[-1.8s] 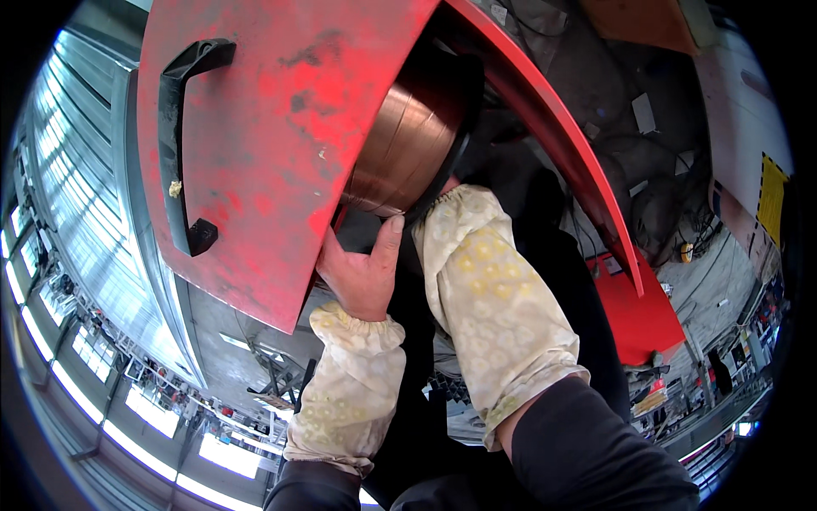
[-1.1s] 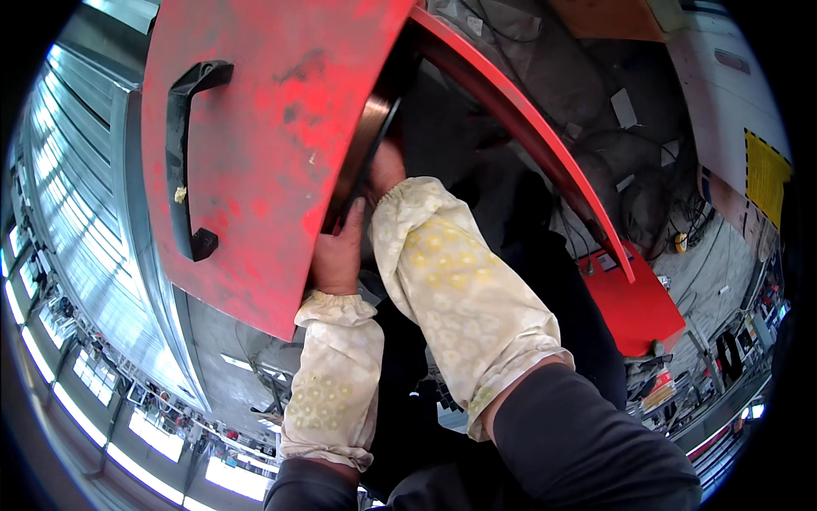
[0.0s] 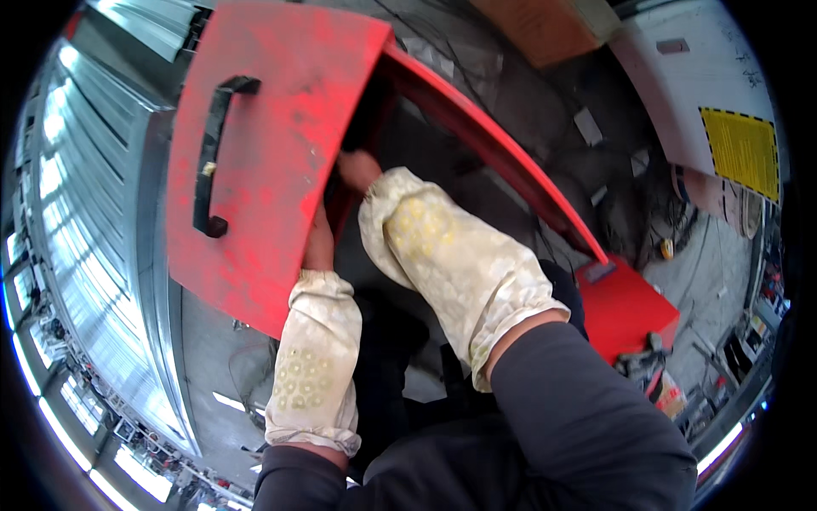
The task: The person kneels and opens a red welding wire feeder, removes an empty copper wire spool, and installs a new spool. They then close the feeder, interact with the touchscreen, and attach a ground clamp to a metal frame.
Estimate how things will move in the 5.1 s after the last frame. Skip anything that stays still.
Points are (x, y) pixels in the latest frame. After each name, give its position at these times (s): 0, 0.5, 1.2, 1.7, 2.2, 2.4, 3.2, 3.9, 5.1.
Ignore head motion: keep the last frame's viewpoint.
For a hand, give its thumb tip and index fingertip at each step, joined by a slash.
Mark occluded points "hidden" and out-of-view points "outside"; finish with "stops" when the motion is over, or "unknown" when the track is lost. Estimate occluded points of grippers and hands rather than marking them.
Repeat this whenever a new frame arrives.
copper wire spool: (357, 134) (344, 140) (324, 157) hidden hidden hidden hidden hidden hidden
left hand: (315, 188)/(297, 183) (311, 178)/(290, 168) (367, 280)/(343, 268) (353, 273)/(337, 267) (241, 377)/(240, 366) (292, 354)/(294, 343) (282, 307)/(282, 302) (266, 289)/(261, 288) (254, 290)/(250, 283)
right hand: (322, 165)/(325, 165) (334, 170)/(310, 126) (313, 188)/(293, 157) (323, 162)/(306, 134) (364, 102)/(347, 80) (402, 79)/(381, 65) unknown

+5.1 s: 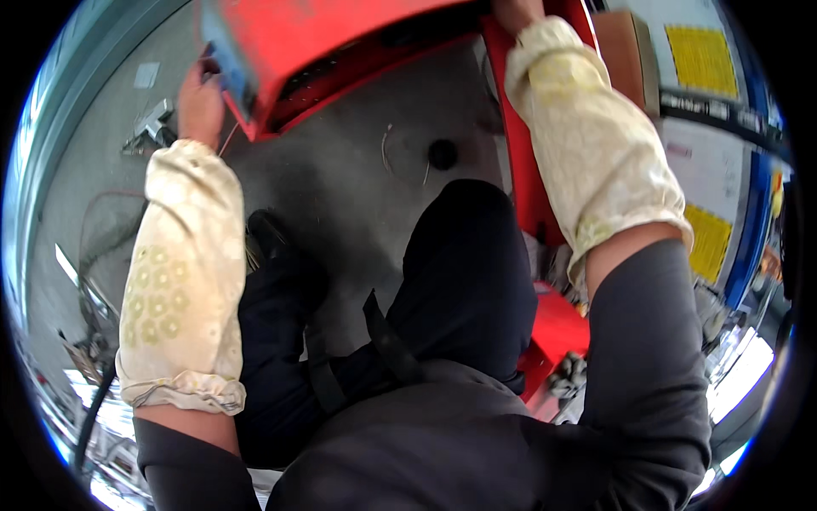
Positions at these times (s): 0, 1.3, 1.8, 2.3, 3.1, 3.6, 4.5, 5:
black spool retaining cap: (442, 155) (442, 155) (442, 155) (442, 155) (442, 155) (456, 139) (486, 44) (469, 40)
left hand: (226, 72)/(227, 63) (236, 60)/(237, 53) (237, 64)/(238, 57) (233, 63)/(232, 57) (237, 56)/(240, 49) (228, 62)/(234, 54) (230, 67)/(236, 61) (228, 67)/(233, 62)

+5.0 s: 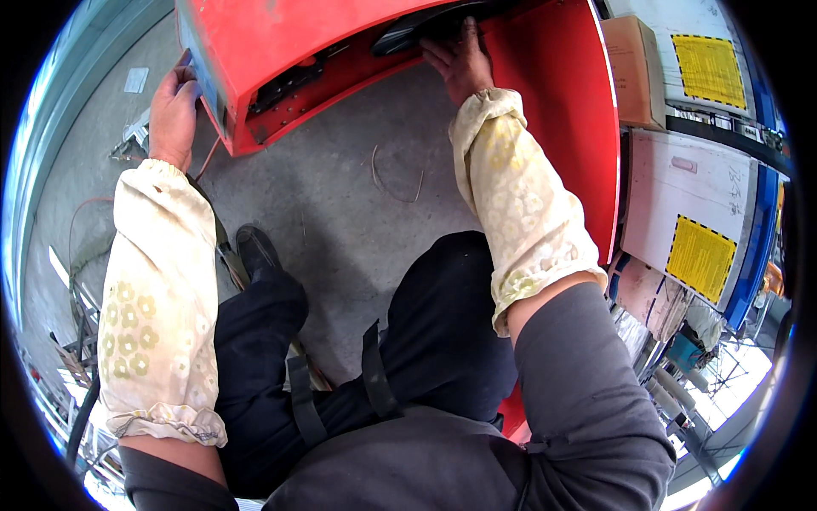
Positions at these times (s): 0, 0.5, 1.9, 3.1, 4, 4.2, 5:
right hand: (474, 20)/(448, 20) (479, 15)/(449, 17) (474, 15)/(436, 19) (470, 11)/(435, 25) (476, 13)/(438, 19) (455, 21)/(448, 25) (471, 10)/(432, 18)

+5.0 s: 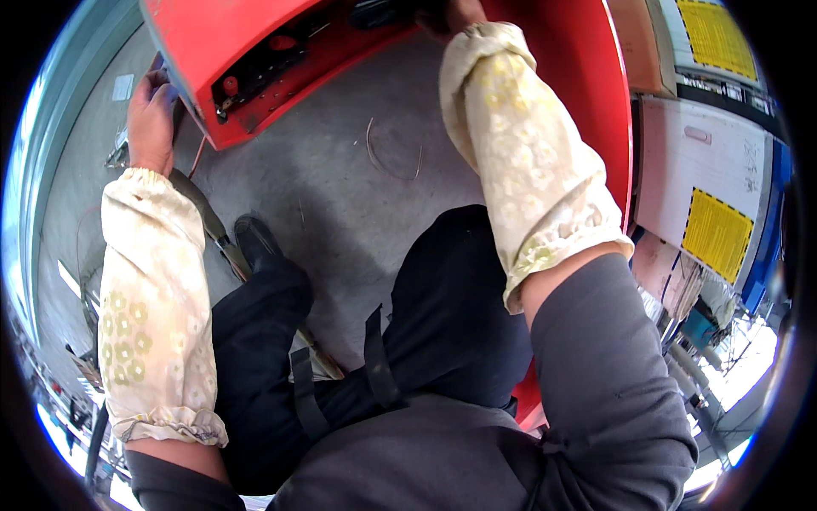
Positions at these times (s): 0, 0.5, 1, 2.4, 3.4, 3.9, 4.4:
black spool retaining cap: (431, 10) (420, 11) (411, 4) hidden hidden hidden hidden
right hand: outside outside outside (423, 4)/(397, 15) (417, 15)/(423, 11) outside outside

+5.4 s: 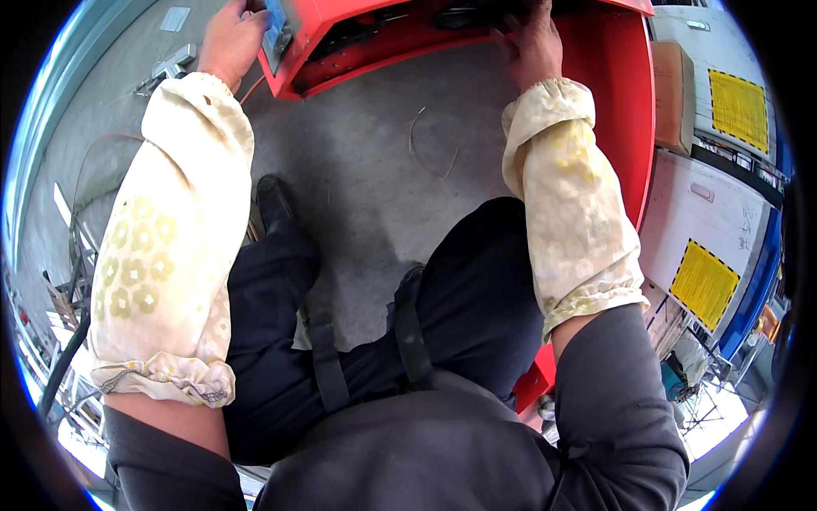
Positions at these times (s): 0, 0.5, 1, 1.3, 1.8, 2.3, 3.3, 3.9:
red feeder side door: (615, 115) (615, 115) (615, 115) (615, 115) (615, 115) (587, 141) (543, 152) (543, 152)
left hand: (259, 14)/(260, 10) (261, 14)/(262, 9) (265, 16)/(261, 12) (265, 12)/(261, 6) outside outside outside/(292, 6) outside/(262, 6)
right hand: outside outside outside (568, 17)/(549, 14) (643, 173)/(659, 155) (604, 207)/(612, 174) outside outside

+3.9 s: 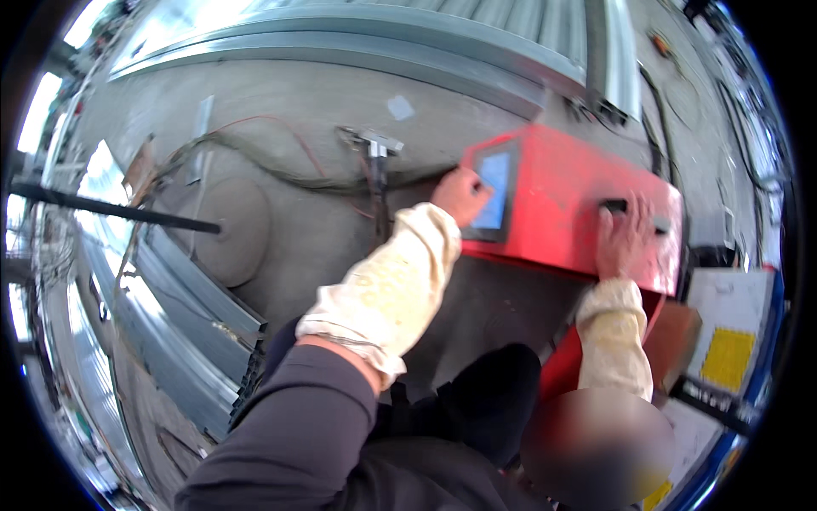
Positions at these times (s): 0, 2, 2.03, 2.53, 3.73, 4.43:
red wire feeder: (568, 207) (568, 207) (568, 207) (584, 238) (589, 267) (589, 267)
welding gun with cable: (378, 153) (378, 153) (378, 153) (378, 153) (383, 186) (468, 185)
left hand: (488, 189)/(474, 187) (417, 238)/(418, 247) (420, 229)/(423, 238) (457, 235)/(463, 240) (393, 268)/(379, 265) (390, 472)/(369, 453)
right hand: (604, 210)/(630, 188) (579, 300)/(554, 296) (576, 309)/(551, 306) (665, 263)/(655, 261) (546, 396)/(540, 397) (468, 367)/(441, 369)

